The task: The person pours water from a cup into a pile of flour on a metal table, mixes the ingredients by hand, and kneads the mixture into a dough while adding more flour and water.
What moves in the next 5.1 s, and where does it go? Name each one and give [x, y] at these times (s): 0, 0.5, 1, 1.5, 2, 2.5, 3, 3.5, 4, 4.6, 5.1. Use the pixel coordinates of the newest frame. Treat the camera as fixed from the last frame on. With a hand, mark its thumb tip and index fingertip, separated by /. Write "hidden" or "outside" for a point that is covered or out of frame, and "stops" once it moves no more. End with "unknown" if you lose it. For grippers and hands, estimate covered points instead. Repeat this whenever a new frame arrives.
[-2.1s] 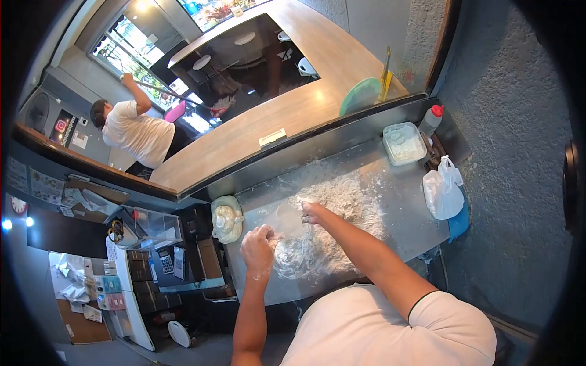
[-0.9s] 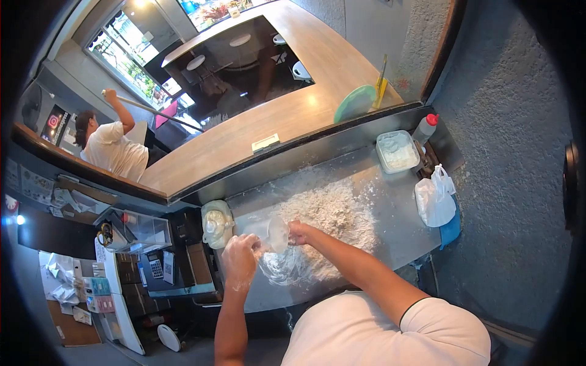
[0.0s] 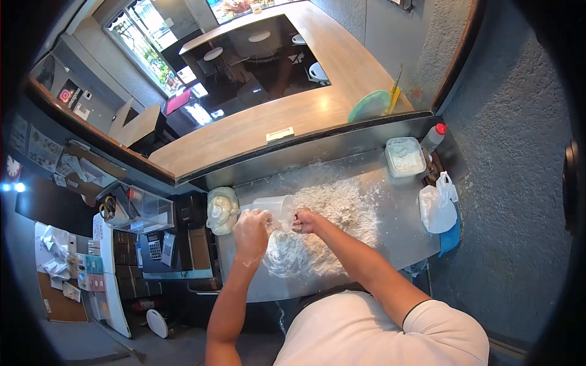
clear plastic measuring cup: [273, 210] [300, 218] [247, 229] [228, 248] stops
flour and dough mixture: [325, 220] [325, 220] [325, 220] [325, 220] [321, 234] [321, 235] [324, 232] [331, 236] [333, 222] [319, 226] [327, 223]
left hand: [275, 225]/[270, 218] [291, 243]/[293, 238] [244, 247]/[238, 248] [232, 260]/[231, 262] [279, 246]/[261, 238] [306, 246]/[283, 229] [301, 226]/[294, 215] [300, 210]/[294, 190] [302, 217]/[293, 205] [304, 231]/[289, 218] [294, 218]/[292, 204]
right hand: [292, 210]/[295, 212] [311, 221]/[312, 222] [311, 194]/[316, 204] [302, 232]/[297, 230] [340, 203]/[344, 187] [299, 188]/[301, 176] [311, 219]/[305, 200] [333, 247]/[340, 230] [330, 216]/[327, 211] [306, 228]/[296, 218] [324, 226]/[321, 215]

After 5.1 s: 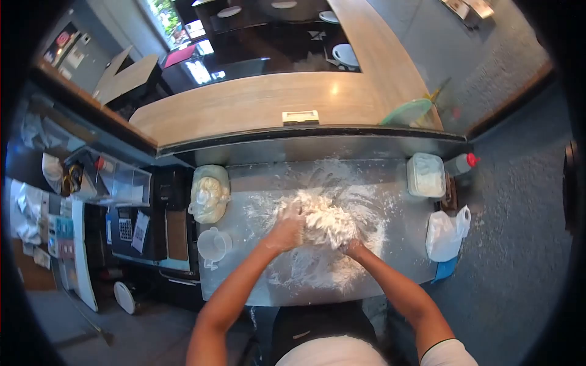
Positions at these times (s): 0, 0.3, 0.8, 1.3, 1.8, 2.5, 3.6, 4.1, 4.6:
flour and dough mixture: [324, 224] [325, 229] [332, 221] [330, 226] [313, 231] [315, 232] [326, 234] [321, 214] [310, 231]
left hand: [304, 229]/[305, 211] [298, 198]/[294, 181] [336, 216]/[333, 200] [327, 238]/[310, 219] [317, 262]/[287, 239] [281, 226]/[277, 210] [311, 253]/[291, 254] [316, 201]/[307, 184] [319, 267]/[313, 255]
right hand: [330, 237]/[329, 224] [365, 245]/[350, 243] [324, 222]/[326, 205] [340, 230]/[333, 220] [327, 195]/[320, 190] [353, 230]/[342, 226] [356, 265]/[350, 254] [329, 200]/[326, 193] [340, 234]/[328, 226]

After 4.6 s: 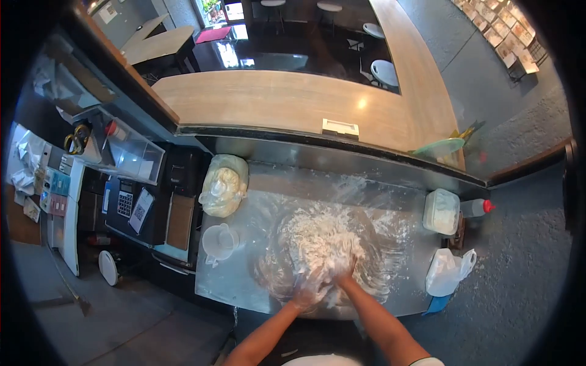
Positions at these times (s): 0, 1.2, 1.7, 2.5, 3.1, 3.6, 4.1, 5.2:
flour and dough mixture: [322, 245] [326, 238] [316, 245] [333, 232] [325, 249] [334, 235] [324, 223] [329, 231]
left hand: [327, 285]/[324, 271] [336, 269]/[329, 256] unknown
right hand: [349, 253]/[339, 243] [352, 244]/[343, 240] [359, 221]/[348, 216] [357, 238]/[345, 230] [360, 253]/[347, 246] [353, 229]/[354, 217] [329, 207]/[332, 199] [338, 228]/[336, 215]

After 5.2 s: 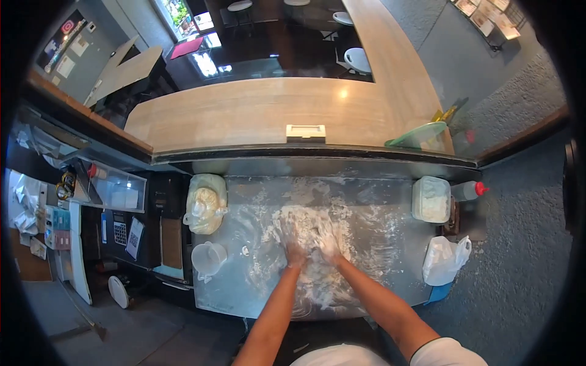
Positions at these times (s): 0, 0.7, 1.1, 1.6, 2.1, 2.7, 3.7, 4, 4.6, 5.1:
flour and dough mixture: [309, 236] [320, 232] [315, 254] [306, 244] [323, 246] [320, 247] [319, 240] [330, 249] [319, 251] [304, 247]
left hand: [312, 238]/[293, 218] [312, 221]/[304, 207] [322, 288]/[323, 279] [318, 267]/[306, 249] [305, 228]/[296, 220] [322, 254]/[320, 248] [316, 248]/[301, 231] [306, 222]/[294, 210] [315, 258]/[318, 245] [319, 284]/[309, 266]
right hand: [319, 232]/[316, 219] [328, 211]/[324, 205] [329, 259]/[327, 247] [343, 213]/[338, 207] [376, 258]/[382, 246] [333, 240]/[330, 227] [322, 239]/[323, 227] [351, 264]/[360, 250] [328, 242]/[324, 231] [320, 228]/[317, 220]

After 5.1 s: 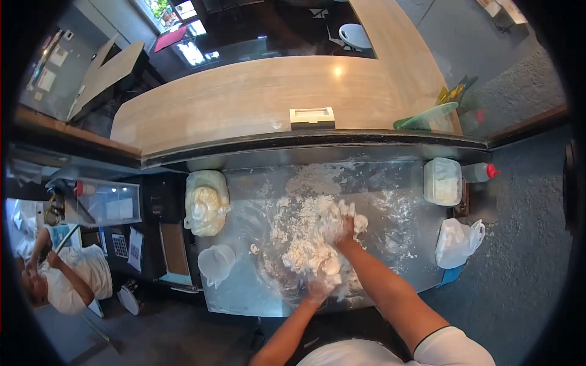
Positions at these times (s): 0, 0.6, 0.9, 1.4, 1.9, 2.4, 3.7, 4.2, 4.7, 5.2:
flour and dough mixture: [316, 240] [341, 237] [342, 234] [338, 246] [326, 254] [348, 247] [350, 239] [350, 239] [350, 239] [336, 243]
left hand: [335, 278]/[324, 261] [316, 240]/[309, 222] [309, 209]/[313, 203] [339, 245]/[341, 237] [336, 282]/[335, 272] [344, 253]/[320, 235] [288, 197]/[264, 182] [370, 190]/[358, 185] [299, 245]/[272, 235] [319, 227]/[295, 211]
right hand: [330, 217]/[327, 209] [322, 251]/[324, 236] [353, 253]/[358, 238] [342, 221]/[339, 206] [362, 242]/[350, 230] [342, 235]/[336, 230] [362, 209]/[371, 190] [370, 182]/[376, 164] [328, 208]/[317, 197] [320, 216]/[312, 203]

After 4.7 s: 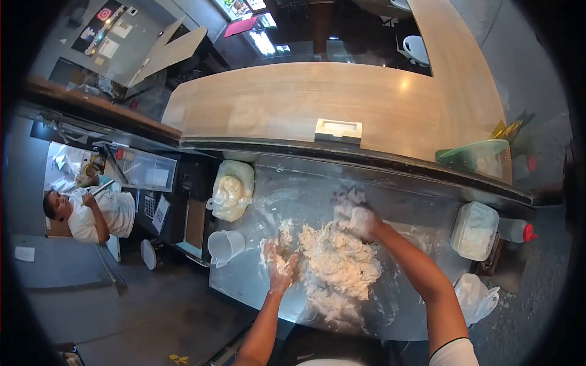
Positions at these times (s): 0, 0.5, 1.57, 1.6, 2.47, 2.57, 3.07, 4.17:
flour and dough mixture: [339, 262] [329, 265] [338, 278] [337, 279] [337, 255] [348, 261] [354, 245] [334, 265]
left hand: [298, 254]/[277, 237] [322, 244]/[305, 221] [344, 292]/[345, 280] [342, 294]/[344, 286] [344, 261]/[325, 227] [349, 252]/[336, 215] [353, 224]/[352, 208] [337, 276]/[313, 244]
right hand: [340, 226]/[334, 212] [330, 232]/[327, 217] [365, 266]/[362, 260] [360, 271]/[358, 267] [360, 245]/[366, 232] [368, 265]/[383, 250] [364, 214]/[364, 206] [369, 236]/[371, 224]

